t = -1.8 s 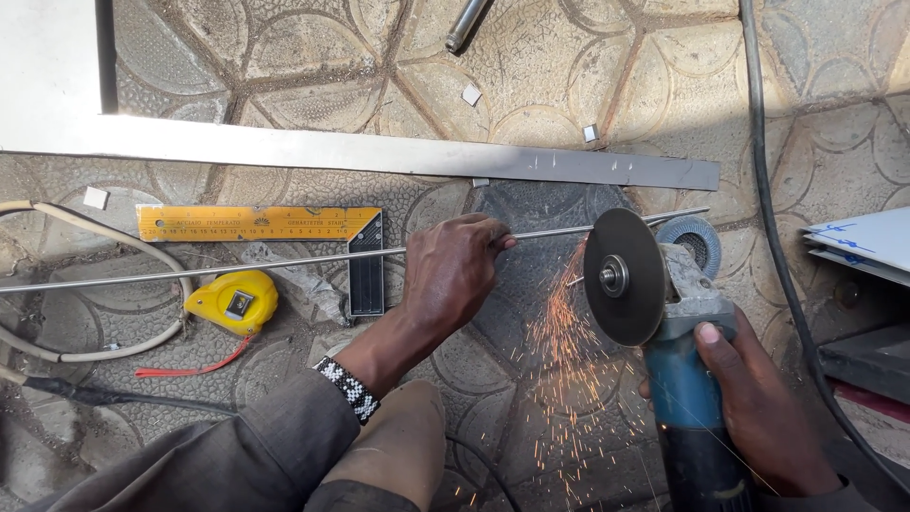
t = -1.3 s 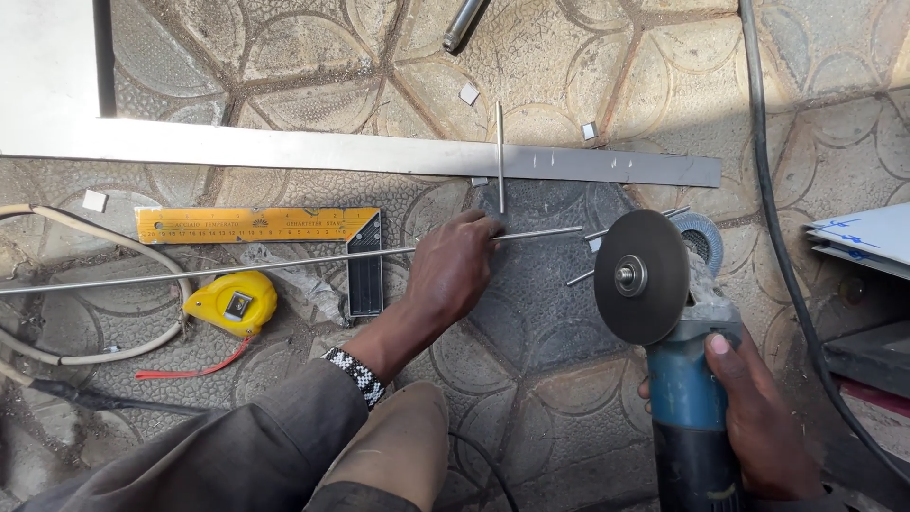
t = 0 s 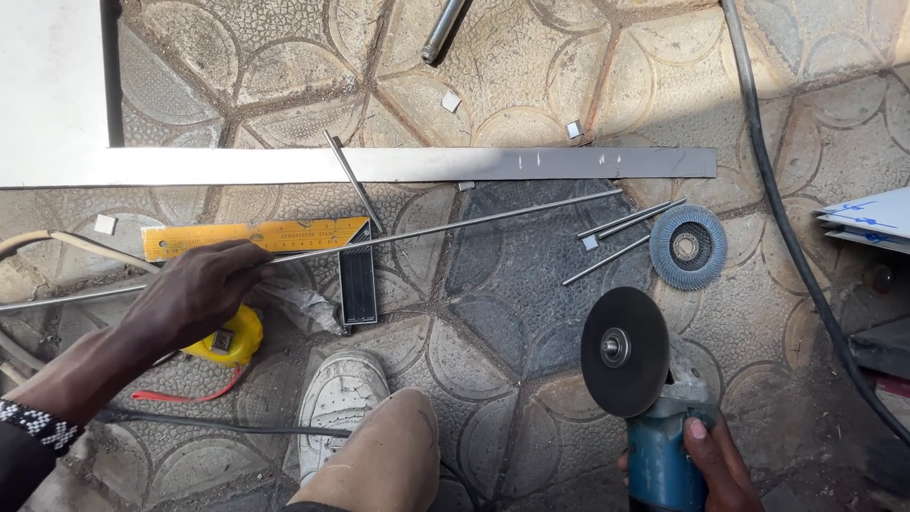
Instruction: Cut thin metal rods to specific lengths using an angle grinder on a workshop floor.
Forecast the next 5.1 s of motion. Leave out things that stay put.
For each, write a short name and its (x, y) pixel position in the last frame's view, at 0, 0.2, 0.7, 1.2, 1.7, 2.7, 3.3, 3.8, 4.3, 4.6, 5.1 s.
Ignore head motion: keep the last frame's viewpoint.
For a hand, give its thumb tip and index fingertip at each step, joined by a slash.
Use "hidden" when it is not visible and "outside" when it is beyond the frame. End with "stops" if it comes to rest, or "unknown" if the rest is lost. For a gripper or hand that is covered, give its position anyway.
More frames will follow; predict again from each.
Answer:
blue angle grinder: (661, 424) (668, 419) (670, 400) (665, 379) (712, 289) (700, 230) (713, 299) (647, 252) (639, 223) (640, 216) (636, 305)
long thin metal rod: (313, 252) (330, 220) (352, 184) (349, 180) (352, 184) (344, 181) (353, 175) (346, 169) stops
left hand: (268, 271)/(270, 261) (251, 244)/(271, 238) (312, 184)/(308, 185) (318, 188)/(312, 179) (305, 191)/(307, 180) (306, 184)/(310, 178) (316, 179)/(322, 167) (321, 170)/(325, 167) (323, 170)/(324, 168) (325, 166)/(321, 170) (327, 169)/(331, 166)
right hand: (692, 401)/(659, 369) (697, 400)/(666, 366) (701, 383)/(677, 348) (699, 369)/(682, 334) (750, 249)/(692, 263) (719, 180)/(696, 182) (739, 263)/(700, 274) (665, 211)/(670, 192) (655, 184)/(642, 185) (640, 175)/(648, 166) (655, 268)/(650, 243)

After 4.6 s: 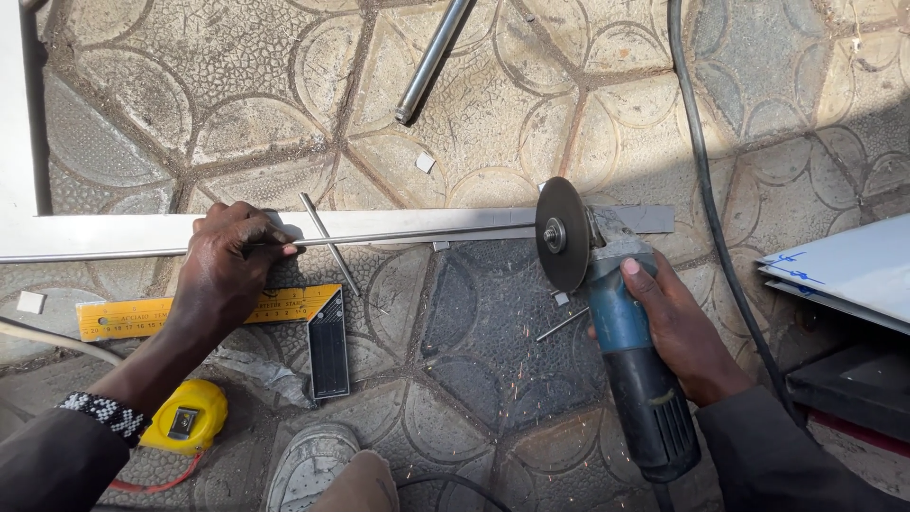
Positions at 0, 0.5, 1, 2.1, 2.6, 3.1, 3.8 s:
blue angle grinder: (616, 303) (613, 388) (604, 323) (613, 436) (585, 476) (569, 478) (586, 475)
long thin metal rod: (310, 242) (312, 240) (299, 241) (316, 243) (323, 257) (309, 242) (314, 252)
short metal rod piece: (331, 243) (331, 243) (331, 243) (331, 243) (331, 243) (332, 250) (334, 275)
left hand: (294, 241)/(289, 245) (296, 243)/(299, 239) (307, 241)/(304, 243) (303, 243)/(304, 243) (297, 261)/(304, 260) (308, 247)/(328, 238) (297, 268)/(301, 252)
right hand: (618, 272)/(621, 248) (632, 358)/(623, 320) (621, 290)/(602, 277) (638, 421)/(620, 380) (628, 475)/(573, 456) (616, 472)/(549, 458) (638, 477)/(569, 459)

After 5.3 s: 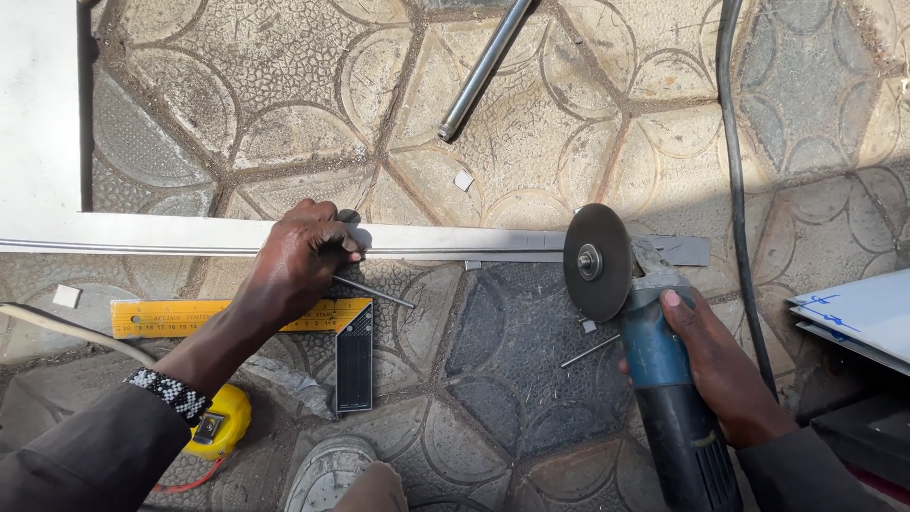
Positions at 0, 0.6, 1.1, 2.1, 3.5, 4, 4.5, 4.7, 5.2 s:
blue angle grinder: (650, 334) (651, 335) (653, 328) (651, 335) (656, 339) (658, 338) (674, 391) (668, 422) (670, 393)
long thin metal rod: (327, 250) (302, 250) (292, 249) (296, 249) (281, 247) (284, 248) (282, 249) (296, 249) (304, 252)
right hand: (667, 296)/(647, 309) (667, 293)/(649, 297) (669, 289)/(648, 293) (668, 290)/(648, 304) (670, 305)/(649, 292) (669, 310)/(652, 293) (713, 360)/(638, 394) (712, 397)/(640, 388) (703, 362)/(652, 356)

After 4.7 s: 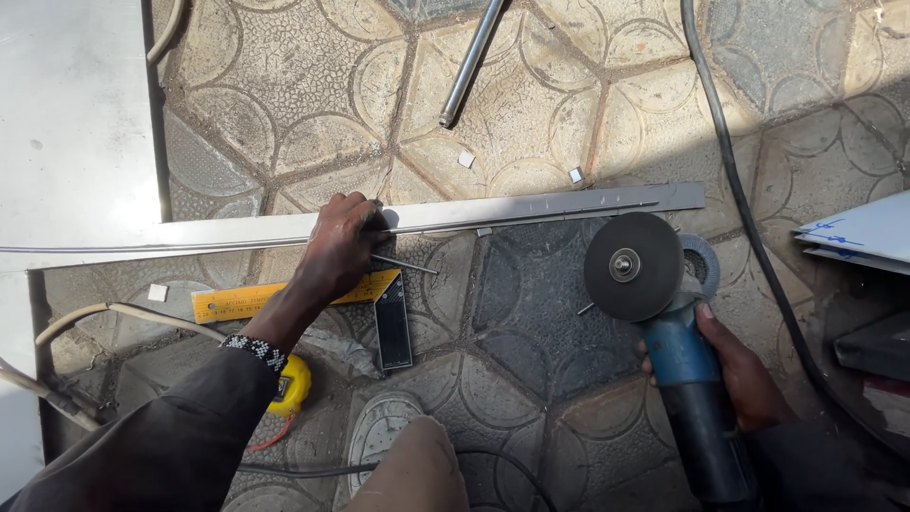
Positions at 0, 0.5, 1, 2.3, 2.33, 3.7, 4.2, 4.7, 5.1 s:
blue angle grinder: (671, 338) (666, 309) (649, 278) (697, 389) (700, 392) (676, 402) stops
long thin metal rod: (330, 238) (338, 240) (338, 240) (424, 248) (430, 249) (351, 262) stops
short metal rod piece: hidden hidden hidden (628, 215) (632, 216) (612, 191) (588, 200) (566, 191) (526, 208)
left hand: (384, 233)/(380, 231) (392, 237)/(392, 237) (391, 237)/(394, 237) (575, 215)/(589, 217) (583, 215)/(593, 215) (619, 203)/(629, 184) (593, 202)/(616, 188) (589, 212)/(568, 200) (513, 223)/(531, 203)
right hand: (704, 307)/(644, 315) (689, 274)/(648, 282) (660, 242)/(639, 236) (739, 382)/(667, 367) (740, 385)/(667, 370) (706, 416)/(650, 394) stops

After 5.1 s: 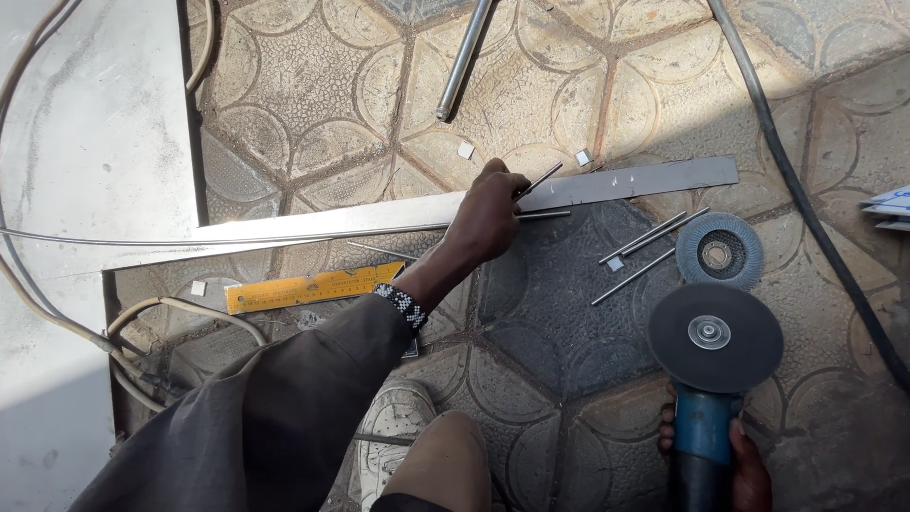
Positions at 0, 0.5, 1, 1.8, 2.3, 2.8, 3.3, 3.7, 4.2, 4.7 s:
long thin metal rod: (287, 238) (287, 238) (287, 238) (287, 238) (287, 238) (287, 238) (287, 238) (287, 238) (320, 252) (315, 252)
short metal rod piece: (523, 192) (519, 209) (519, 217) (521, 215) (522, 217) (521, 217) (521, 217) (515, 221) (515, 232) (512, 231)
left hand: (510, 208)/(530, 188) (509, 202)/(521, 209) (509, 210)/(518, 221) (519, 217)/(521, 224) (512, 227)/(530, 222) (517, 226)/(543, 216) (502, 219)/(524, 230) (513, 219)/(509, 234) (517, 233)/(521, 238) (500, 231)/(510, 241)

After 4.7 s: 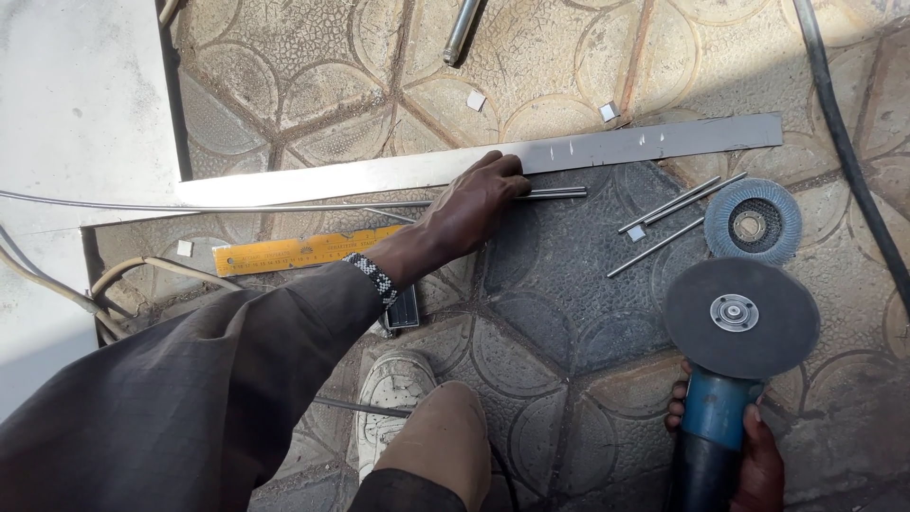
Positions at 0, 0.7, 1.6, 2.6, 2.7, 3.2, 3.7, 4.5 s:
blue angle grinder: (721, 385) (719, 385) (717, 384) (716, 386) (716, 386) (714, 385) (715, 385) (680, 384)
short metal rod piece: (525, 192) (520, 192) (521, 194) (519, 195) (520, 196) (519, 194) (522, 195) (493, 195)
left hand: (511, 191)/(522, 202) (516, 183)/(529, 201) (526, 186)/(543, 199) (547, 197)/(540, 209) (547, 196)/(539, 208) (555, 191)/(541, 209) (546, 185)/(555, 199) (405, 204)/(411, 200)
right hand: (752, 403)/(686, 366) (751, 404)/(686, 366) (749, 406)/(690, 370) (747, 408)/(687, 371) (747, 407)/(687, 370) (745, 406)/(686, 371) (745, 409)/(689, 374) (729, 390)/(656, 373)

